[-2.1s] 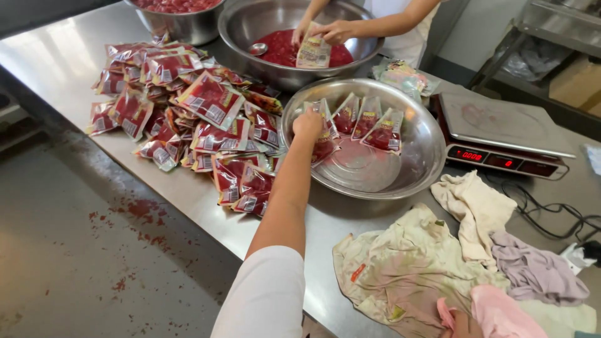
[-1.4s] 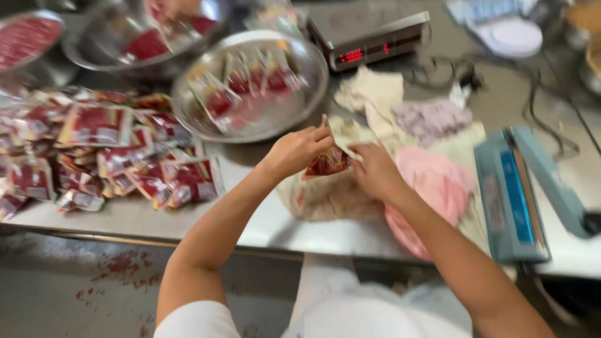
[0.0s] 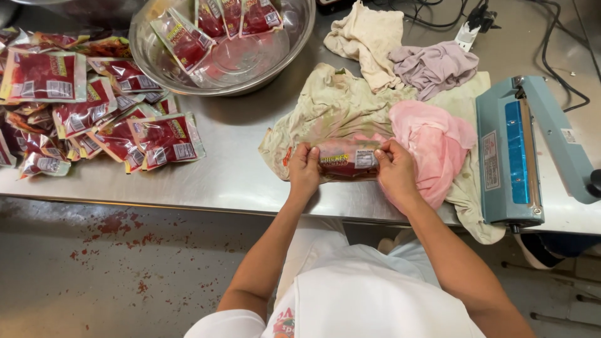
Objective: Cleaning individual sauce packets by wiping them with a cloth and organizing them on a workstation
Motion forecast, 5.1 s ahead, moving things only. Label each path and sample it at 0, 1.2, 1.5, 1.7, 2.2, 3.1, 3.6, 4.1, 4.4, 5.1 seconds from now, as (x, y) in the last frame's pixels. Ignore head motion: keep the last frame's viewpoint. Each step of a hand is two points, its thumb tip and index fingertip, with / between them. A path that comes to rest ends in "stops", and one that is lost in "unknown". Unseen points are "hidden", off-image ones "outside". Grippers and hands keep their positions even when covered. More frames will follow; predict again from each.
red sauce packet: (348, 158) (346, 153) (328, 163) (330, 158) (335, 147) hidden hidden (365, 160) (372, 152) (369, 154)
pink cloth: (432, 148) (386, 119) (361, 156) (371, 154) (433, 146) (368, 149) (407, 150) (418, 151) (428, 151) (423, 150)
left hand: (312, 148)/(318, 151) (327, 139)/(328, 137) (332, 150)/(332, 148) (334, 152)/(335, 152) (308, 143)/(308, 143) (335, 156)/(346, 146) (361, 150)/(368, 149) (356, 149)/(359, 145) (357, 145)/(358, 141) (354, 151)/(354, 149)
right hand: (378, 151)/(376, 154) (359, 144)/(379, 98) (332, 185)/(315, 133) (336, 168)/(338, 142) (418, 129)/(439, 128) (353, 151)/(352, 146) (383, 151)/(384, 144) (401, 146)/(400, 147) (429, 136)/(427, 135) (422, 146)/(413, 146)

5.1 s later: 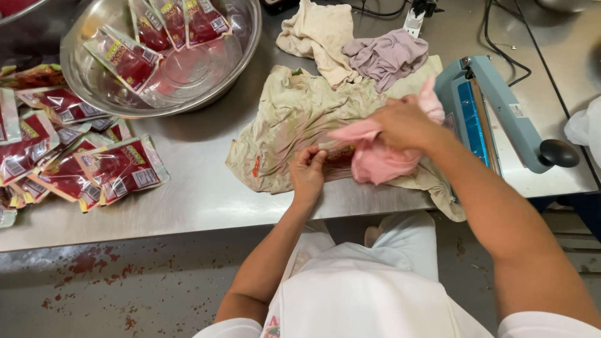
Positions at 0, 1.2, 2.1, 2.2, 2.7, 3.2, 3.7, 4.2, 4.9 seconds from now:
red sauce packet: (338, 153) (356, 152) (460, 132) (463, 132) (461, 137) (465, 141) (461, 135) (459, 131) (463, 121)
pink cloth: (390, 141) (379, 100) stops
blue heat sealer lever arm: (509, 112) (509, 112) (509, 112) (509, 112) (509, 112) (509, 112) (509, 112) (497, 109) (491, 110)
left hand: (323, 152)/(323, 149) (309, 150)/(308, 138) (445, 130)/(440, 125) (448, 136)/(441, 129) (445, 143)/(438, 133) (454, 148)/(446, 138) (446, 144)/(438, 133) (445, 136)/(437, 129) (461, 124)/(448, 112)
right hand: (388, 137)/(379, 138) (363, 144)/(376, 146) (496, 127)/(488, 123) (491, 123)/(483, 122) (493, 102)/(487, 104) (506, 109)/(513, 101) (508, 80)/(515, 71) (514, 143)/(517, 120) (505, 164)/(503, 142)

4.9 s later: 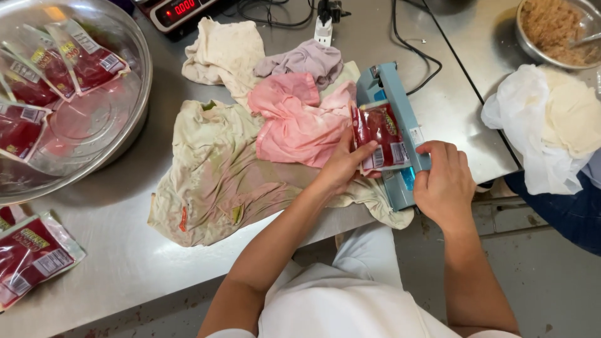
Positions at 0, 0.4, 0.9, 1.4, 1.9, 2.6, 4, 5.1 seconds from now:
red sauce packet: (381, 136) (380, 142) (378, 144) (377, 145) (379, 143) (381, 146) (237, 206) (216, 229)
pink cloth: (300, 119) (300, 119) (300, 119) (300, 119) (300, 119) (300, 119) (300, 119) (244, 178)
blue heat sealer lever arm: (406, 120) (404, 120) (403, 126) (400, 126) (405, 120) (414, 134) hidden (291, 226)
left hand: (379, 142)/(367, 127) (367, 144)/(361, 133) (371, 152)/(365, 139) (367, 153)/(363, 136) (370, 153)/(365, 136) (374, 152)/(366, 139) (264, 207)/(256, 181) (210, 233)/(210, 235)
right hand: (428, 175)/(421, 153) (428, 176)/(420, 156) (429, 172)/(426, 151) (432, 177)/(426, 155) (432, 176)/(424, 157) (432, 159)/(431, 148) unknown

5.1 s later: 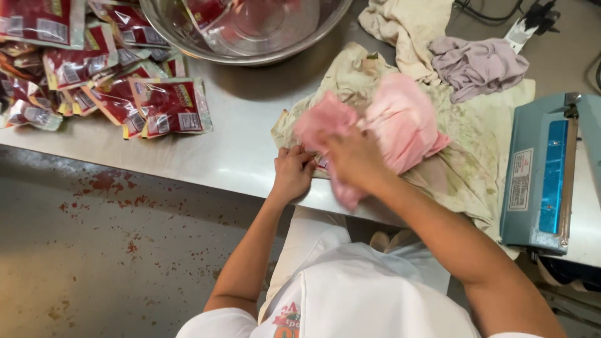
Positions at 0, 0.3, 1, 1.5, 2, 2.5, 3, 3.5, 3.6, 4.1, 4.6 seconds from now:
red sauce packet: (321, 161) (327, 159) (340, 153) (350, 146) (362, 139) (339, 125) (338, 127) (338, 125) (336, 125) stops
pink cloth: (380, 130) (381, 130) (418, 144) (396, 143) (447, 163) (446, 162) (444, 162) (437, 153) (425, 150) (409, 151) (412, 147)
left hand: (315, 162)/(312, 164) (314, 161)/(312, 164) (313, 158)/(310, 161) (312, 159)/(309, 161) (334, 130)/(331, 128) (344, 159)/(346, 154) (351, 156)/(343, 156) (349, 146)/(343, 153) (349, 146)/(344, 154) (347, 148)/(343, 152) (340, 167)/(337, 166)
right hand: (334, 155)/(331, 146) (327, 147)/(328, 143) (359, 166)/(351, 141) (338, 170)/(331, 150) (398, 181)/(397, 150) (389, 163)/(388, 149) (398, 158)/(405, 131) (372, 156)/(367, 144) (362, 172)/(356, 157) (356, 169)/(350, 158) (362, 163)/(358, 157)

